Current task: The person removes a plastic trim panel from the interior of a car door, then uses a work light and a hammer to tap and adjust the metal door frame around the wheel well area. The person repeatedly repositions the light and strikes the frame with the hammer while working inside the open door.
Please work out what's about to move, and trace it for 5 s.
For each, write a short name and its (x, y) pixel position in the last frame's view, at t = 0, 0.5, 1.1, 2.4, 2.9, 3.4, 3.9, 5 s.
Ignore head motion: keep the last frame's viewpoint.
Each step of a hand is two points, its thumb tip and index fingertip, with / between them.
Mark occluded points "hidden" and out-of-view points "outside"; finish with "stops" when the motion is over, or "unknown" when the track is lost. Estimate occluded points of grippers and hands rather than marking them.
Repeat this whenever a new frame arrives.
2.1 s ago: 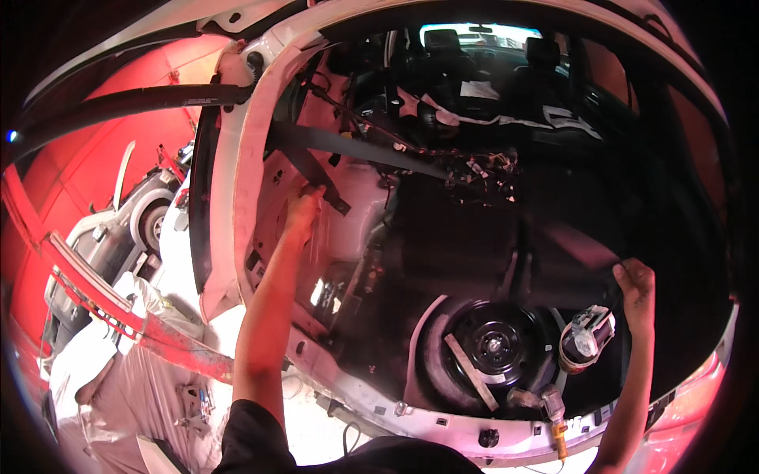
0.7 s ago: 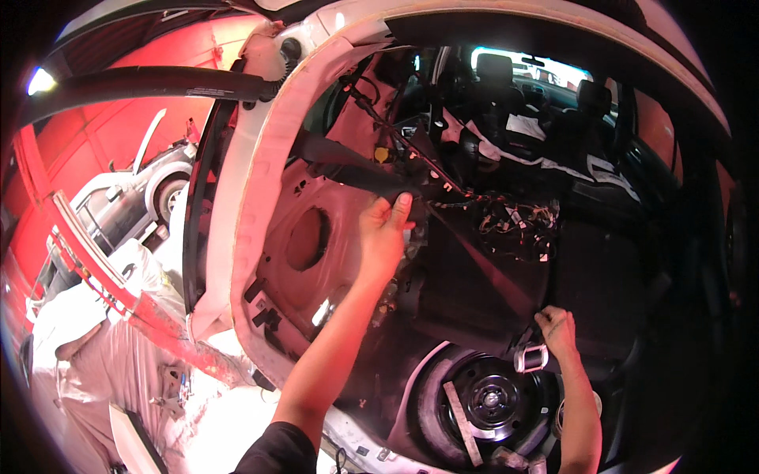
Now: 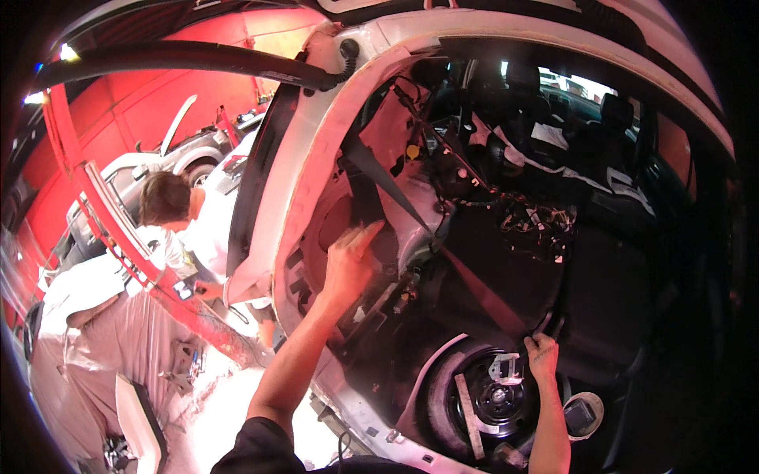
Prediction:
black seat belt with metal retractor: (436, 243) (431, 254) (415, 275) (384, 228) (408, 220) (393, 219) (394, 206) (544, 163)
left hand: (365, 249)/(381, 222) (384, 187)/(386, 187) (373, 150)/(380, 153) (345, 183)/(336, 165) (362, 184)/(349, 166) (352, 178)/(347, 160) (343, 186)/(337, 180) (376, 194)/(350, 169)
right hand: (528, 340)/(532, 342) (497, 361)/(501, 362) (440, 389)/(447, 387) (373, 169)/(373, 158) (389, 173)/(381, 151) (379, 179)/(366, 157) (400, 190)/(400, 180) (636, 181)/(636, 182)

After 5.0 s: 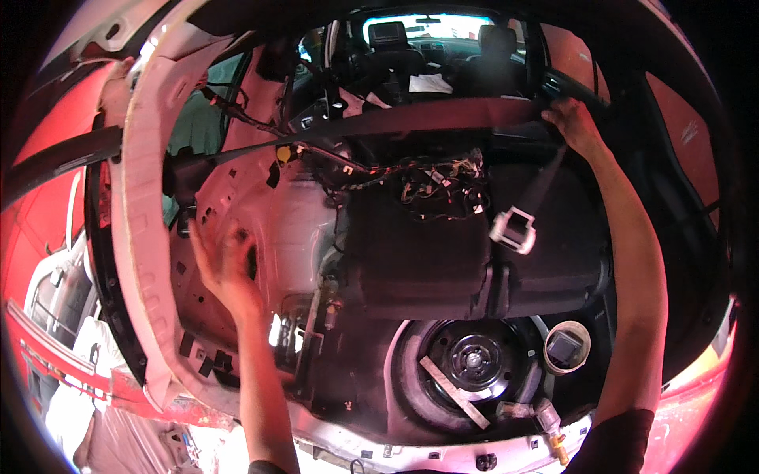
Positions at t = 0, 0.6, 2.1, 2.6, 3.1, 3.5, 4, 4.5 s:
black seat belt with metal retractor: (427, 116) (379, 66) (332, 117) (326, 120) hidden hidden hidden hidden
left hand: (231, 240)/(196, 221) (413, 277)/(407, 258) (418, 272)/(410, 252) (418, 272)/(410, 254) (419, 271)/(411, 253) (397, 264)/(389, 247) (352, 202)/(345, 195) (350, 214)/(344, 197)
right hand: (546, 103)/(545, 103) (466, 57)/(471, 50) (384, 165)/(373, 149) (389, 171)/(379, 161) (398, 129)/(389, 121) (418, 258)/(416, 245) stops

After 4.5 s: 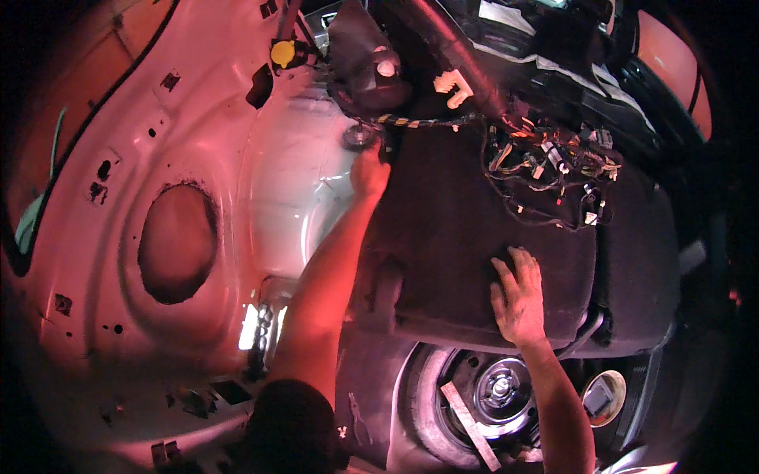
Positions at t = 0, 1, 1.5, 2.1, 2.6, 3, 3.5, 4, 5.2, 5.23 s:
dark needle-nose pliers: (356, 417) (356, 417) (356, 417) (356, 417) (356, 417) (356, 417) (356, 417) (358, 422) outside outside
left hand: (381, 163)/(376, 134) (403, 332)/(396, 306) (364, 416)/(361, 402) (346, 328)/(336, 319) (323, 387)/(319, 376) (368, 470)/(368, 460) (358, 416)/(350, 411) (370, 427)/(362, 418) outside outside
right hand: (499, 286)/(500, 261) (504, 277)/(502, 254) (506, 271)/(505, 249) (506, 271)/(504, 249) (505, 265)/(506, 242) (507, 262)/(506, 242) (504, 277)/(507, 259) (502, 277)/(504, 260) outside outside

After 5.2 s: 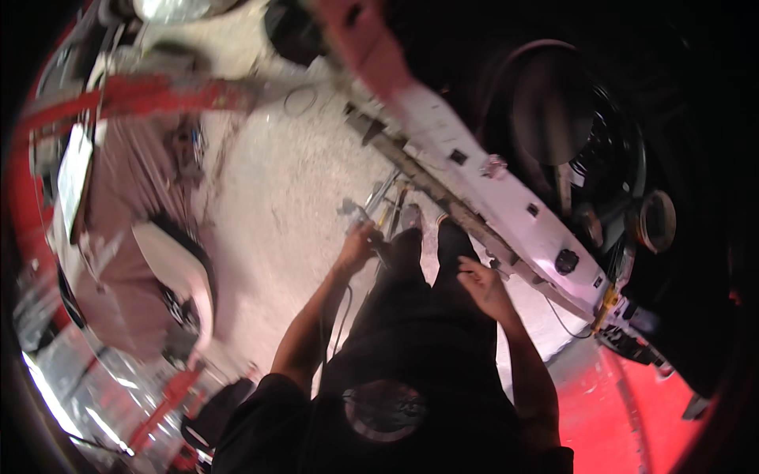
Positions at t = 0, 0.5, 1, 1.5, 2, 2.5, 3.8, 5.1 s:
dark needle-nose pliers: (377, 249) (351, 258) (343, 274) hidden hidden hidden hidden hidden
left hand: (372, 226)/(376, 228) (359, 264)/(360, 269) (352, 271)/(356, 272) (384, 259)/(387, 256) (380, 254)/(382, 248) (408, 246)/(401, 236) (373, 197)/(374, 187) (367, 231)/(371, 221)
right hand: (460, 280)/(459, 261) (477, 272)/(481, 258) (484, 276)/(488, 264) (468, 272)/(472, 257) (496, 304)/(497, 295) (497, 315)/(497, 308) (506, 248)/(527, 227) (493, 253)/(522, 228)

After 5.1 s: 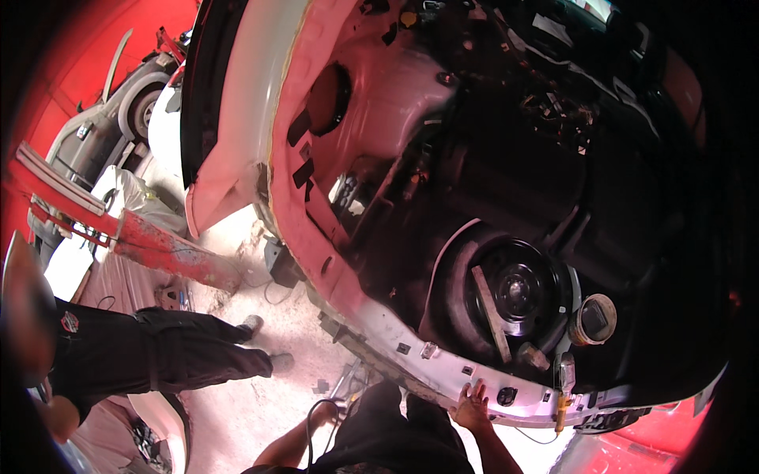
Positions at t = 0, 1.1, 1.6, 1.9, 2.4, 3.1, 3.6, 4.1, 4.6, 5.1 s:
right hand: (448, 410)/(469, 385) (453, 398)/(468, 383) (360, 288)/(372, 269) (358, 298)/(371, 289) (368, 318)/(382, 312) (368, 333)/(369, 330) (458, 369)/(458, 364) (492, 375)/(490, 367) (460, 374)/(454, 366) (413, 420)/(409, 418)

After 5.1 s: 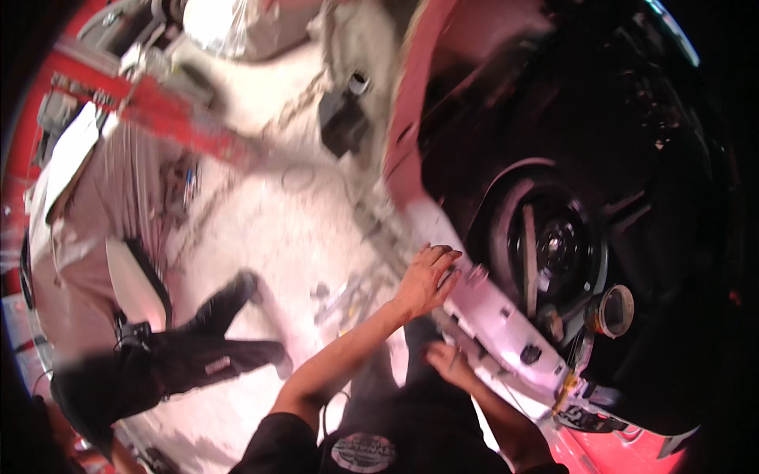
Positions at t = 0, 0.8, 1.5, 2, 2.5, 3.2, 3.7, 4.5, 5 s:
left hand: (457, 282)/(460, 258) (330, 357)/(324, 344) (344, 385)/(344, 377) (302, 358)/(302, 352) (194, 294)/(198, 293) (73, 140)/(78, 135) (65, 84)/(71, 77) (62, 80)/(64, 76) (72, 75)/(70, 67)
right hand: (429, 355)/(423, 350) (358, 405)/(353, 388) (566, 374)/(580, 364) (391, 323)/(388, 307) (219, 273)/(219, 259) (107, 109)/(111, 101) (87, 87)/(86, 80) (82, 86)/(86, 80) (78, 85)/(82, 80)

